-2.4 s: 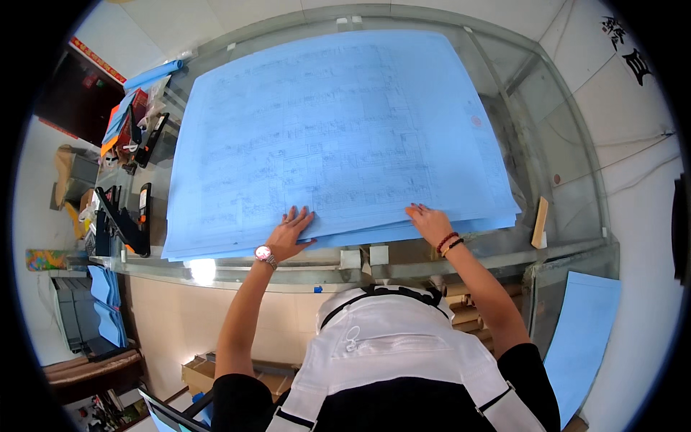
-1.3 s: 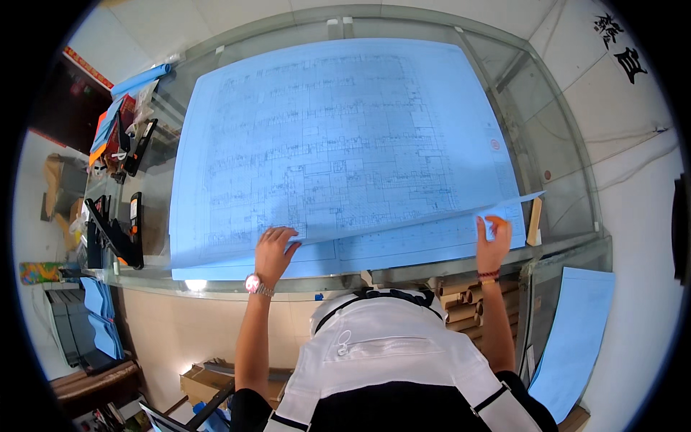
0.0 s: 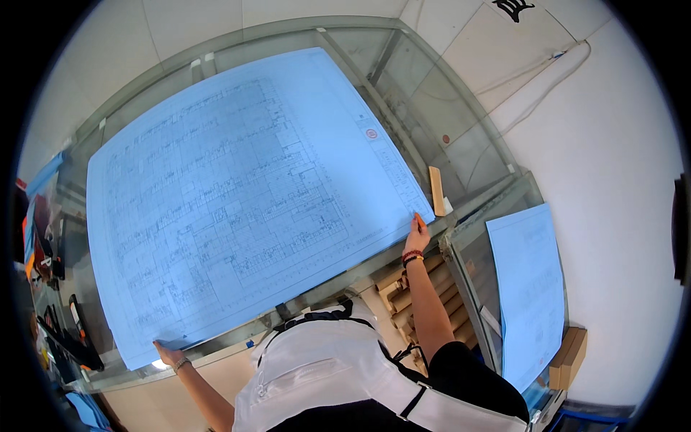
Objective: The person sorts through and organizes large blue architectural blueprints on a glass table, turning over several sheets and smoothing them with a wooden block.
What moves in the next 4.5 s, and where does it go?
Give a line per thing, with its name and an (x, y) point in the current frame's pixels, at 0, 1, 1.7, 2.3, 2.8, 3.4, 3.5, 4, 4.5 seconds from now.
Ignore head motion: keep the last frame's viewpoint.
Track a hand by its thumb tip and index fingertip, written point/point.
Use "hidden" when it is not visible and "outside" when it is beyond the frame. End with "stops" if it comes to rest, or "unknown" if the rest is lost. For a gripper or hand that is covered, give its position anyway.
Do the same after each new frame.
large blue floor-plan blueprint: (243, 200) (203, 212) (202, 220) (203, 211) (191, 203) (167, 252) (167, 254) (167, 254) (153, 253)
left hand: (152, 339)/(156, 336) (164, 339)/(171, 339) (162, 338)/(166, 337) (179, 334)/(176, 335) (179, 335)/(177, 333) (159, 351)/(152, 351) (159, 351)/(152, 350) (159, 353)/(154, 351) (156, 355)/(150, 354)
right hand: (415, 220)/(415, 215) (402, 212)/(397, 210) (399, 208)/(395, 209) (379, 155)/(378, 146) (211, 267)/(194, 255) (201, 336)/(181, 329) (200, 339)/(180, 332) (196, 346)/(180, 340) (203, 315)/(184, 296)

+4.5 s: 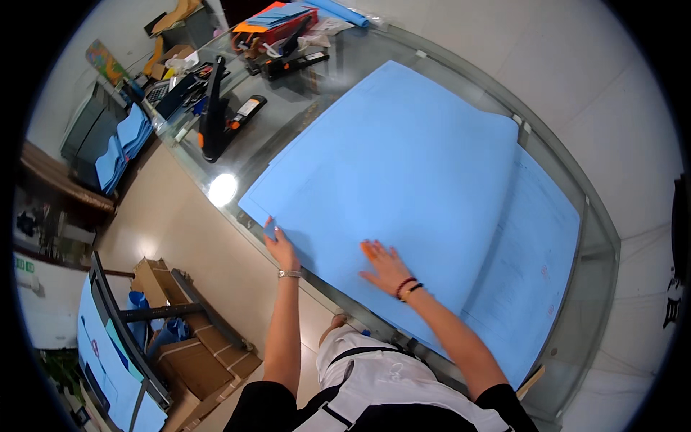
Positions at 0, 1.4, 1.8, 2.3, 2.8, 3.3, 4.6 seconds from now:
large blue floor-plan blueprint: (389, 194) (417, 195) (418, 193) (427, 182) (420, 189) (424, 195) (474, 252)
left hand: (277, 228)/(273, 220) (432, 286)/(439, 260) (431, 287)/(436, 261) (424, 299)/(426, 275) (425, 295)/(428, 269) (432, 284)/(439, 258) (409, 297)/(429, 285)
right hand: (362, 273)/(366, 244) (465, 288)/(465, 271) (495, 206)/(497, 194) (506, 154)/(510, 147) (494, 188)/(507, 170) (426, 338)/(455, 299) (403, 328)/(396, 321)

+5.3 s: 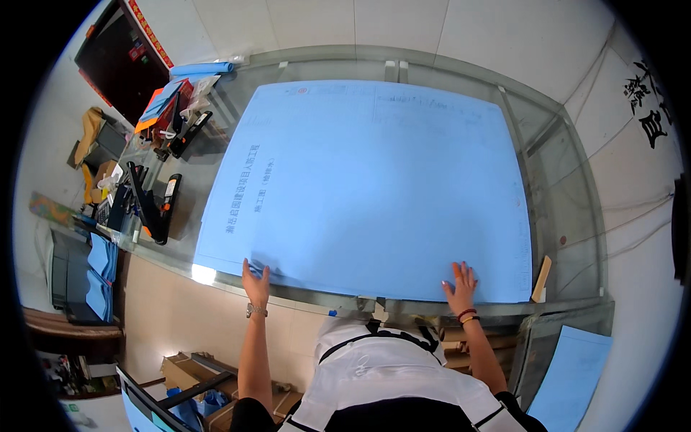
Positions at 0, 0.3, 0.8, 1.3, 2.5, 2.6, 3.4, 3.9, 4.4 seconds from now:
large blue floor-plan blueprint: (389, 216) (399, 216) (406, 212) (408, 214) (403, 225) (404, 224) (404, 220) (401, 213) (396, 216)
left hand: (267, 269)/(246, 259) (273, 279)/(262, 268) (285, 252)/(276, 247) (287, 230)/(292, 222) (340, 271)/(328, 245) (341, 271)/(329, 245) (342, 278)/(327, 253) (341, 279)/(327, 255) (342, 275)/(328, 248)
right hand: (445, 283)/(455, 265) (469, 283)/(477, 267) (466, 278)/(476, 262) (406, 283)/(413, 260) (454, 271)/(475, 249) (449, 265)/(469, 241) (421, 166)/(424, 152) (438, 154)/(446, 141) (335, 254)/(334, 239)

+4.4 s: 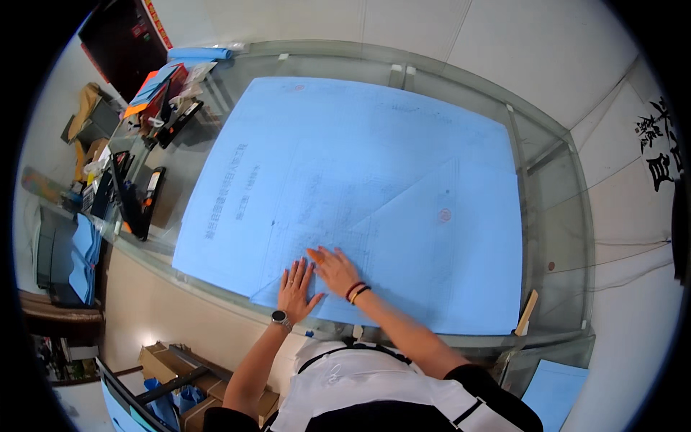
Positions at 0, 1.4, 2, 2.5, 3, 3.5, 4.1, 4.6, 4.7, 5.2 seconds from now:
large blue floor-plan blueprint: (383, 238) (299, 202) (283, 194) (280, 193) (281, 193) (295, 233) (328, 180) (313, 185) (312, 185) (333, 180)
blue cover sheet with title: (250, 184) (215, 216) hidden hidden hidden hidden hidden hidden hidden hidden
left hand: (322, 294)/(309, 265) (291, 310)/(295, 301) (330, 260)/(333, 251) (338, 251)/(333, 246) (332, 245)/(330, 244) (322, 342)/(334, 330) (260, 246)/(269, 234) (248, 236)/(255, 219) (264, 237)/(275, 221) (278, 235)/(301, 225)
right hand: (316, 271)/(316, 255) (358, 239)/(360, 230) (347, 289)/(350, 277) (331, 294)/(333, 272) (349, 280)/(351, 264) (389, 202)/(390, 204) (425, 220)/(426, 216) (401, 248)/(401, 247) (402, 245)/(403, 243) (406, 271)/(404, 274)

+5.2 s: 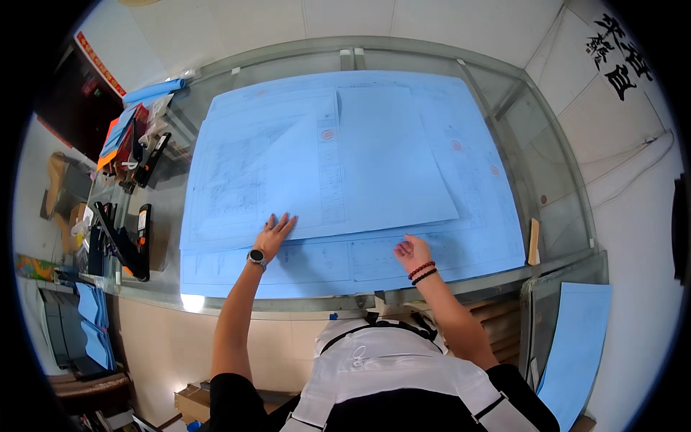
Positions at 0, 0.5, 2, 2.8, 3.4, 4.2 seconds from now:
large blue floor-plan blueprint: (313, 167) (315, 168) (308, 159) (281, 242) (300, 181) (280, 214)
blue sheet with notes and tables: (448, 146) (448, 146) (427, 182) (401, 203) (402, 169) (386, 196)
left hand: (275, 234)/(294, 217) (279, 239)/(290, 220) (279, 215)/(275, 215) (312, 299)/(312, 291) (336, 207)/(333, 194) (340, 235)/(332, 226)
right hand: (406, 233)/(405, 236) (404, 230)/(427, 221) (332, 227)/(346, 222) (443, 211)/(442, 207) (351, 270)/(352, 263) (372, 242)/(372, 239)

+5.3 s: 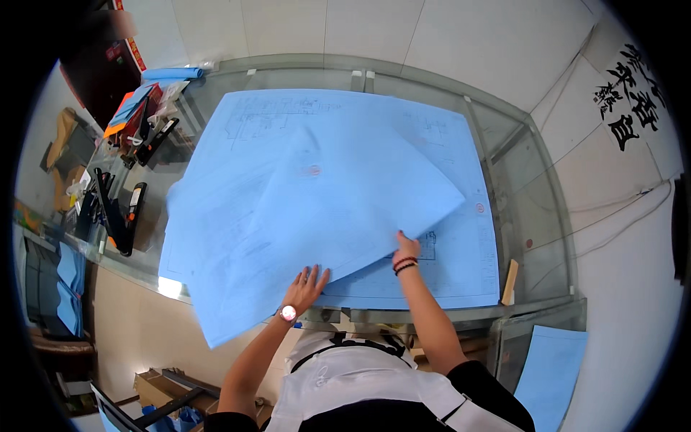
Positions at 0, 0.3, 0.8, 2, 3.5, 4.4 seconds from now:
large blue floor-plan blueprint: (308, 221) (362, 216) (393, 206) (562, 366) (541, 379) (541, 379)
large blue blueprint with dark plan outlines: (378, 162) (378, 162) (378, 162) (378, 162) (350, 193) (340, 189)
left hand: (315, 285)/(325, 269) (346, 282)/(364, 271) (350, 318)/(355, 312) (349, 304)/(368, 284) (359, 273)/(367, 259) (344, 281)/(374, 261)
right hand: (400, 228)/(404, 230) (450, 248)/(450, 248) (349, 289)/(352, 264) (528, 398)/(522, 404) (498, 270)/(494, 270) (470, 284)/(473, 281)

